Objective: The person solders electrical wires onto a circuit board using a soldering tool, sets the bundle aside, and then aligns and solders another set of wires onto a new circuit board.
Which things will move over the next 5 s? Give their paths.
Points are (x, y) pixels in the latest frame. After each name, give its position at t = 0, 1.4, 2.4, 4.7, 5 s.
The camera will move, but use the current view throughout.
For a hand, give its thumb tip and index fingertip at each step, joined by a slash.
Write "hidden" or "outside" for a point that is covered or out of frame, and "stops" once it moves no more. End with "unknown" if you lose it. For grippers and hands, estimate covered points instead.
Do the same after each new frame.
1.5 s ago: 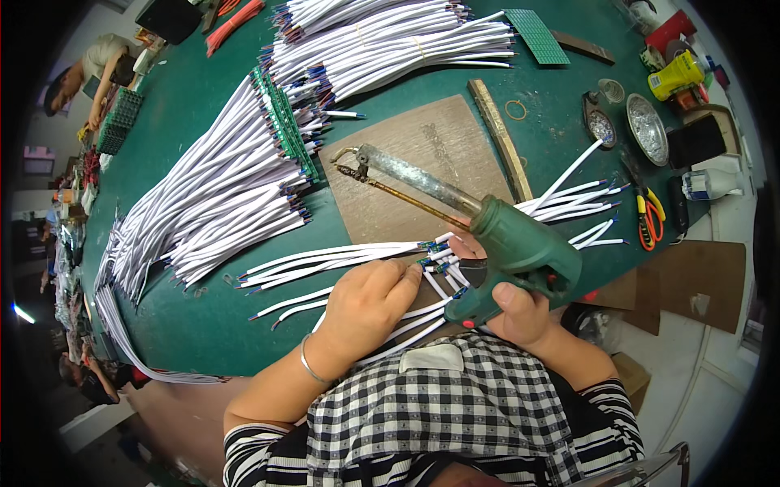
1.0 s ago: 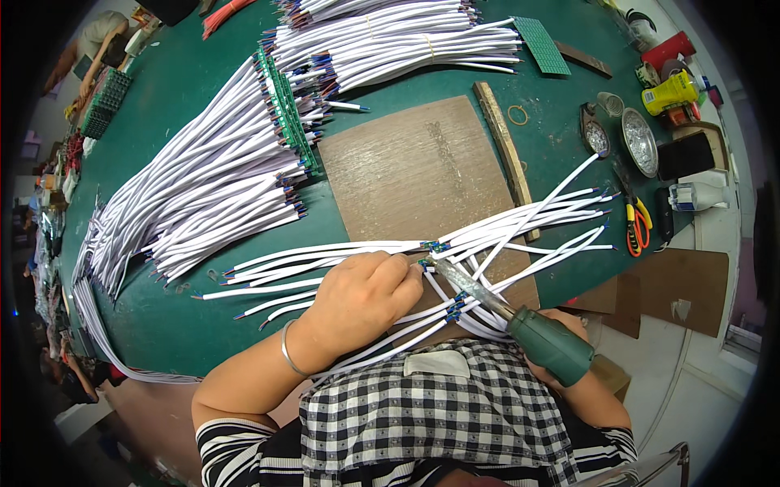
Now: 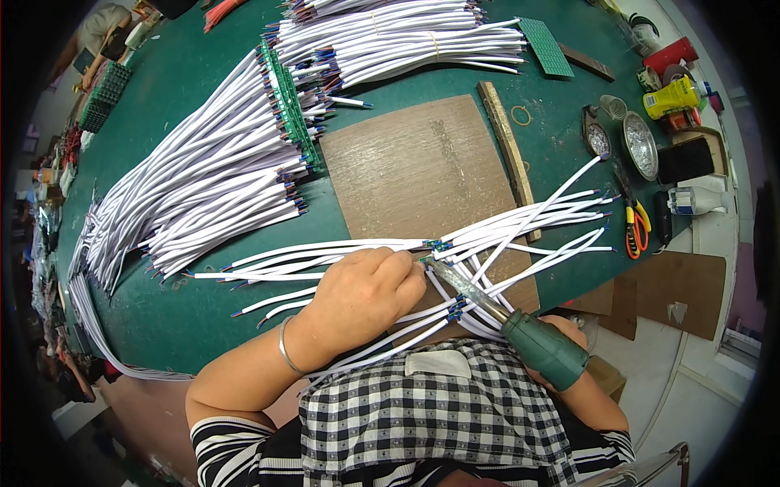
green soldering gun: (528, 334) (539, 257) (535, 241) (528, 336) (557, 332)
bunch of white wires with small circuit boards: (441, 270) (456, 283) (458, 266) hidden (457, 272)
left hand: (406, 291)/(416, 274) (426, 290)/(429, 276) (435, 271)/(437, 259) unknown
right hand: (518, 351)/(520, 334) (540, 307)/(502, 239) (526, 289)/(487, 225) (516, 352)/(522, 332) (533, 345)/(529, 326)

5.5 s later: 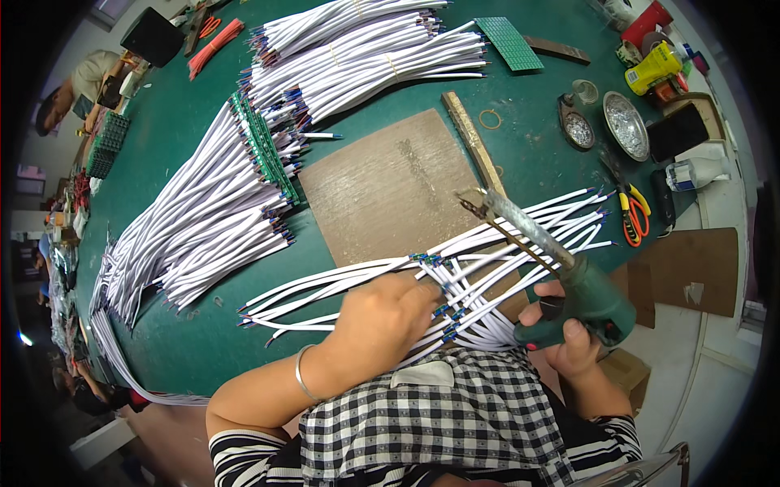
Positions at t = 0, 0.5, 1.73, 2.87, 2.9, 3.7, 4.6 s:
green soldering gun: (585, 286) (497, 215) (560, 311) (527, 337) (527, 337) (574, 273) (535, 243)
left hand: (419, 305)/(427, 287) (407, 275)/(414, 257) (404, 296)/(414, 275) unknown
right hand: (569, 321)/(548, 274) (496, 261)/(475, 200) (532, 341)/(523, 297) (511, 356)/(521, 333) (511, 356)/(521, 333) (567, 309)/(545, 250) (530, 290)/(505, 208)

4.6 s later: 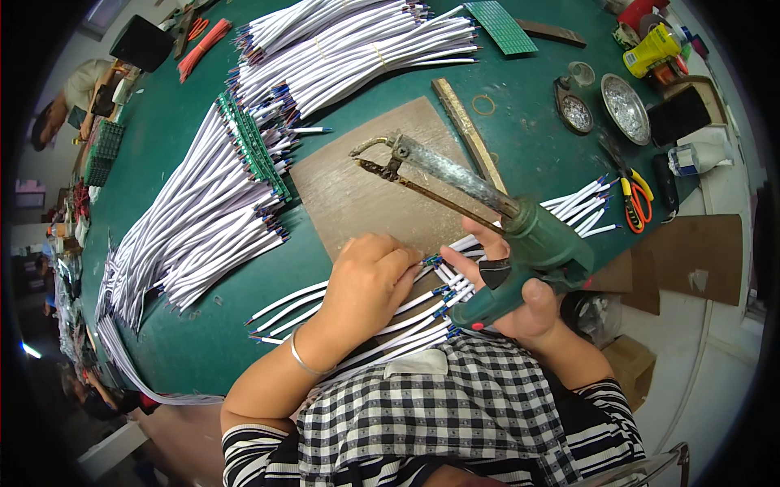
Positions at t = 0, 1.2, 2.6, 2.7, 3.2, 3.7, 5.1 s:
green soldering gun: (531, 231) (561, 303) (545, 337) (552, 332) (586, 308) (526, 236) (548, 244)
bunch of white wires with small circuit boards: (441, 286) (447, 291) (449, 295) (449, 294) (449, 293) (451, 294) (460, 278)
left hand: (413, 272)/(418, 255) (405, 295)/(419, 270) (410, 294)/(424, 268) (410, 295)/(425, 269) (421, 286)/(424, 268) (425, 284)/(426, 271) (433, 260)/(438, 265)
right hand: (527, 281)/(500, 195) (525, 331)/(519, 290) (518, 349)/(523, 330) (525, 343)/(528, 331) (560, 332)/(549, 294) (526, 288)/(490, 218) (540, 296)/(491, 224)

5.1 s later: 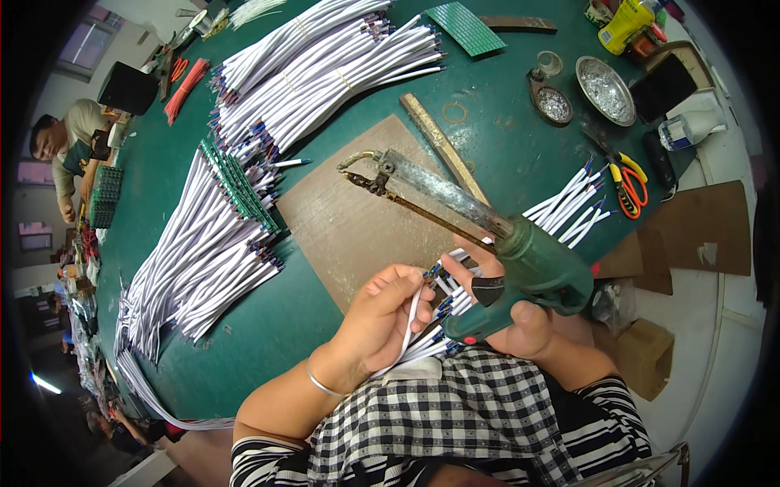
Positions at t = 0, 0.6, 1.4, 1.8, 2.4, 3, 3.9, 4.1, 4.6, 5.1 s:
green soldering gun: (528, 250) (554, 255) (484, 238) (476, 241) (539, 322) (531, 318) (551, 303) (571, 287) (571, 286) (577, 281)
bunch of white wires with small circuit boards: (444, 292) (454, 305) (432, 300) (429, 303) (446, 309) stops
left hand: (418, 276)/(424, 280) (432, 295)/(438, 294) (410, 292)/(405, 281) (402, 299)/(407, 291) (407, 297)/(405, 294) (406, 296)/(404, 294) (404, 298)/(404, 294) (404, 297)/(404, 293) (402, 297)/(402, 293) (410, 298)/(408, 280)
right hand: (520, 306)/(470, 236) (541, 310)/(492, 223) (473, 291)/(452, 242) (472, 300)/(444, 237) (532, 350)/(528, 330) (527, 353)/(527, 320) (549, 340)/(544, 300) (562, 329)/(556, 279) (559, 330)/(543, 283) (568, 322)/(545, 270)

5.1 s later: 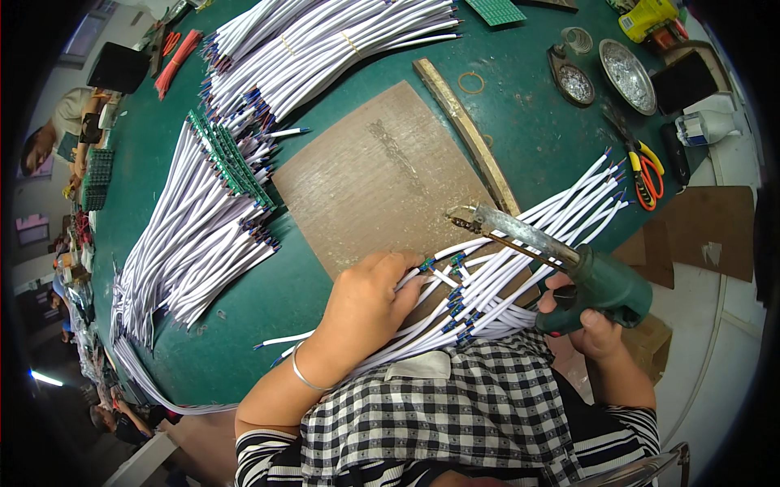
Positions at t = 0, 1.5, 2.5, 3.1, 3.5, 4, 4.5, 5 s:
green soldering gun: (595, 273) (567, 250) (545, 220) (547, 231) (563, 241) (593, 234) (587, 232) (544, 241)
bunch of white wires with small circuit boards: (455, 295) (470, 309) (447, 283) (450, 294) (456, 291) (475, 301) (472, 298) (451, 296)
left hand: (418, 282)/(416, 262) (443, 303)/(452, 291) (398, 252)/(395, 235) (436, 282)/(437, 283) (435, 275)/(446, 277) (453, 285)/(455, 288) (456, 282)/(464, 279) (426, 284)/(434, 277)
right hand: (584, 316)/(561, 258) (564, 304)/(530, 219) (547, 273)/(502, 190) (553, 288)/(497, 199) (555, 292)/(503, 202) (597, 291)/(536, 213) (591, 288)/(526, 212) (538, 298)/(487, 211)

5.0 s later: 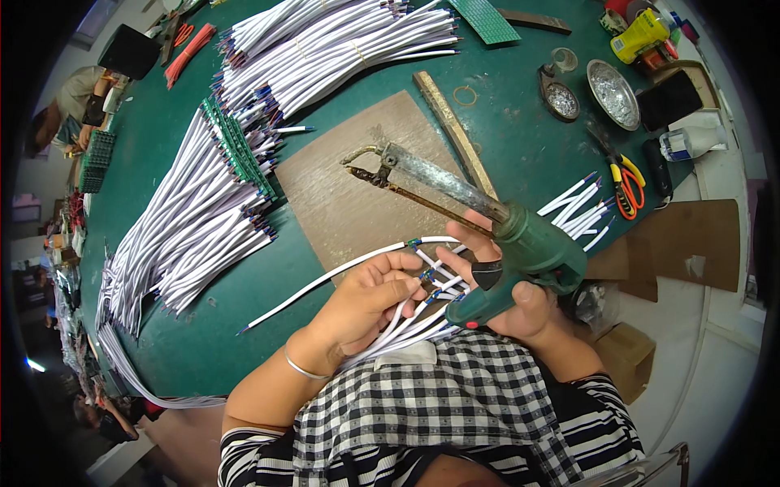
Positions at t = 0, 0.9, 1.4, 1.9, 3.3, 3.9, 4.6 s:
green soldering gun: (524, 236) (550, 279) (547, 320) (542, 312) (534, 309) (579, 268) (491, 197)
bunch of white wires with small circuit boards: (436, 287) (446, 297) (450, 298) (451, 300) (451, 302) (450, 297) (430, 281)
left hand: (413, 277)/(421, 272) (408, 292)/(410, 284) (408, 294)/(414, 280) (404, 298)/(414, 280) (406, 301)/(414, 284) (408, 301)/(416, 282) (399, 290)/(408, 272)
right hand: (518, 285)/(472, 211) (538, 320)/(498, 274) (526, 343)/(531, 314) (533, 345)/(533, 321) (535, 337)/(529, 314) (570, 310)/(554, 262) (493, 237)/(465, 190)

